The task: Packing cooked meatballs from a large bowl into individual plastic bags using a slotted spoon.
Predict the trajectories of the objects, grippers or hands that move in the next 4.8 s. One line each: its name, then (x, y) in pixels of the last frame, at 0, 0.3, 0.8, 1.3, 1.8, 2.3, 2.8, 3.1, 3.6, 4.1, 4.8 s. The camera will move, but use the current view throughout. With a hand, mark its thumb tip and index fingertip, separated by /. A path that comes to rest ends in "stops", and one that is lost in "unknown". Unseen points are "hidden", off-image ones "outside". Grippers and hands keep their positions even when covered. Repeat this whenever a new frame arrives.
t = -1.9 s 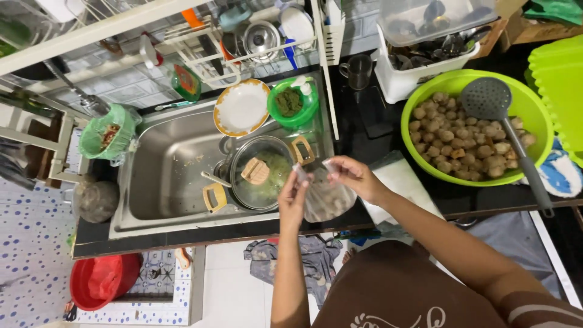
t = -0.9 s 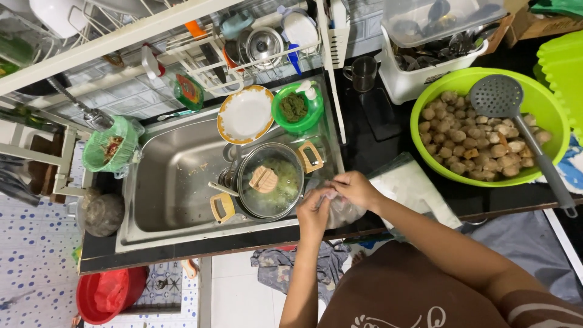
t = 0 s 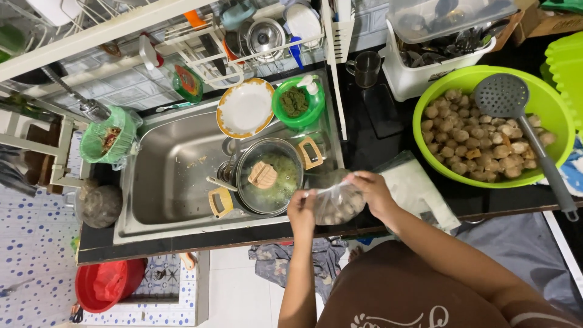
clear plastic bag of meatballs: (337, 200) (335, 202) (336, 204) (330, 198) (326, 195) (326, 194) (326, 193) (333, 192) (333, 194) (345, 196) (348, 189)
left hand: (313, 191)/(312, 196) (305, 207)/(307, 211) (340, 213)/(324, 180) (326, 205)/(327, 196) (325, 204)/(328, 198) (330, 205)/(330, 193) (322, 214)/(322, 208) (317, 212)/(315, 207) (314, 211)/(317, 213) (322, 207)/(318, 198) (335, 204)/(329, 194)
right hand: (346, 177)/(346, 177) (363, 180)/(361, 184) (349, 210)/(325, 175) (341, 198)/(336, 192) (340, 197)/(336, 193) (346, 205)/(326, 184) (341, 206)/(343, 202) (333, 205)/(327, 198) (348, 200)/(352, 208) (336, 200)/(332, 206) (337, 203)/(331, 196)

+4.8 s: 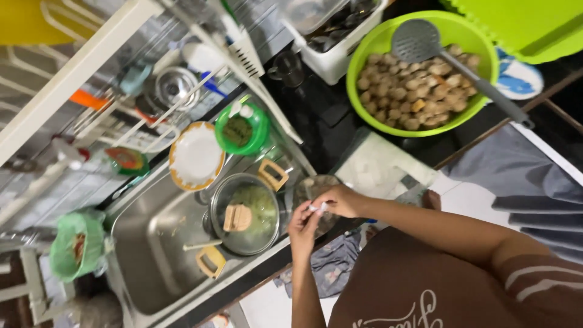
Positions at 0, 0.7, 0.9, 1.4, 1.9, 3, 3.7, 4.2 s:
left hand: (319, 211)/(310, 203) (312, 209)/(306, 209) (312, 211)/(308, 213) (302, 213)/(301, 215) (307, 208)/(307, 209) (307, 211)/(306, 211) (342, 124)/(333, 117) (339, 115)/(320, 106)
right hand: (320, 208)/(312, 205) (313, 204)/(306, 202) (308, 201)/(304, 200) (313, 214)/(301, 208) (314, 221)/(312, 213) (328, 224)/(336, 229) (445, 311)/(385, 250) unknown

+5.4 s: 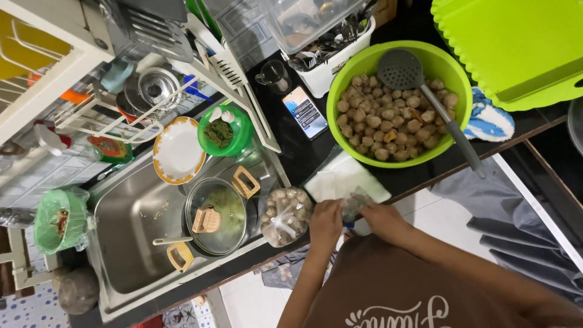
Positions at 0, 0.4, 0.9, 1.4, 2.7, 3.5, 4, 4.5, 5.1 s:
pack of plastic bags: (346, 185) (341, 184) (336, 181) stops
empty clear plastic bag: hidden hidden hidden hidden (361, 182) (331, 206) (347, 234) (338, 237) (331, 240)
left hand: (342, 204)/(342, 201) (336, 197)/(338, 196) (334, 197)/(336, 194) (346, 209)/(336, 184) (294, 255)/(344, 210) (313, 217)/(312, 215) (327, 234)/(325, 219) (306, 213)/(311, 218) (296, 217)/(295, 214)
right hand: (362, 212)/(362, 213) (359, 202)/(361, 205) (355, 195)/(358, 202) (365, 201)/(364, 203) (421, 152)/(411, 158) (384, 166)/(404, 133) (340, 230)/(331, 206) (346, 202)/(342, 205) (355, 188)/(352, 186)

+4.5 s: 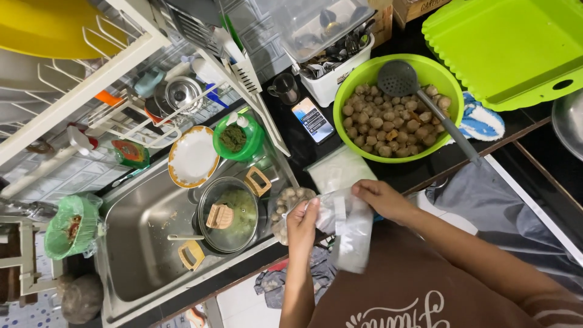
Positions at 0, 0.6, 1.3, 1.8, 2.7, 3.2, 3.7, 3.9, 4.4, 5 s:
empty clear plastic bag: (346, 225) (340, 225) (330, 212) (330, 218) (355, 212) (353, 216) (344, 200) stops
left hand: (315, 202)/(320, 208) (307, 202)/(306, 200) (324, 196)/(330, 192) (325, 200)/(329, 195) (333, 190)/(326, 189) (337, 207)/(333, 214) (336, 212)/(320, 192) (328, 214)/(332, 208) (347, 215)/(338, 217) (348, 213)/(344, 220)
right hand: (353, 192)/(349, 196) (361, 176)/(358, 177) (345, 211)/(352, 163) (349, 209)/(343, 170) (351, 207)/(348, 187) (355, 200)/(353, 179) (358, 191)/(367, 188) (365, 197)/(357, 204) (359, 198)/(347, 193) (365, 195)/(346, 181)

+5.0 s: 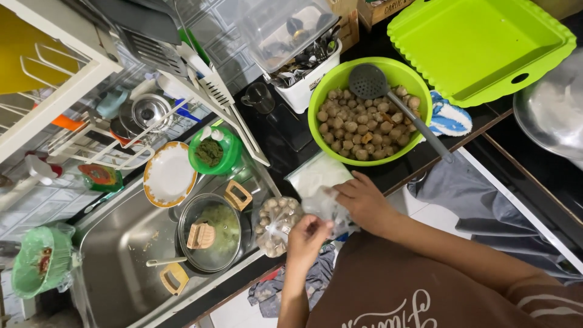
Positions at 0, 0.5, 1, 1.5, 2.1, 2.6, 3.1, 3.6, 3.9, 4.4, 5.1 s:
empty clear plastic bag: (326, 210) (323, 193) (318, 205) (320, 194) (303, 186) (330, 190) (333, 191) (332, 187) (334, 189) stops
left hand: (330, 222)/(327, 230) (297, 216)/(295, 213) (316, 218)/(287, 201) (295, 212)/(295, 204) (289, 219)/(286, 213) (300, 208)/(300, 200) (300, 205)/(301, 197) (298, 201)/(299, 191) (300, 198)/(301, 191) (302, 200)/(302, 192) (302, 203)/(303, 196)
right hand: (347, 201)/(326, 189) (364, 192)/(349, 181) (338, 206)/(345, 200) (363, 193)/(332, 166) (351, 178)/(342, 173) (383, 116)/(386, 122) (368, 141)/(361, 131) (412, 92)/(405, 94) (445, 73)/(458, 63) (407, 138)/(410, 133) (414, 123)/(413, 109)

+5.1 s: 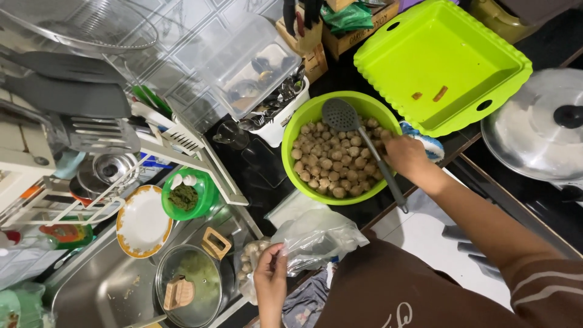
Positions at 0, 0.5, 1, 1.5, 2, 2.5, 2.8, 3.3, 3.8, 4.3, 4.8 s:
empty clear plastic bag: (317, 237) (318, 238) (318, 239) (324, 238) (312, 244) (309, 238) (318, 251) (318, 249) (317, 251) (315, 249) (314, 247)
gray slotted spoon: (360, 131) (360, 131) (360, 131) (360, 131) (360, 131) (360, 131) (360, 131) (356, 134) (362, 117) (377, 137) (376, 145)
brown food scraps: (386, 136) (380, 134) (423, 104) (434, 117) stops
left hand: (283, 254)/(283, 245) (284, 256)/(284, 245) (283, 255)/(284, 245) (291, 252)/(289, 243) (282, 255)/(286, 255) (286, 245)/(288, 234) (278, 243)/(286, 235) (280, 242)/(287, 235) (278, 244)/(286, 236) (275, 243)/(284, 238) (274, 242)/(281, 233)
right hand: (389, 154)/(387, 140) (393, 147)/(383, 132) (416, 108)/(419, 99) (349, 201)/(340, 200) (321, 238)/(306, 225) (311, 260)/(296, 235) (360, 194)/(362, 175) (388, 159)/(387, 158) (419, 159)/(401, 133) (436, 180)/(423, 159) (414, 174)/(409, 166)

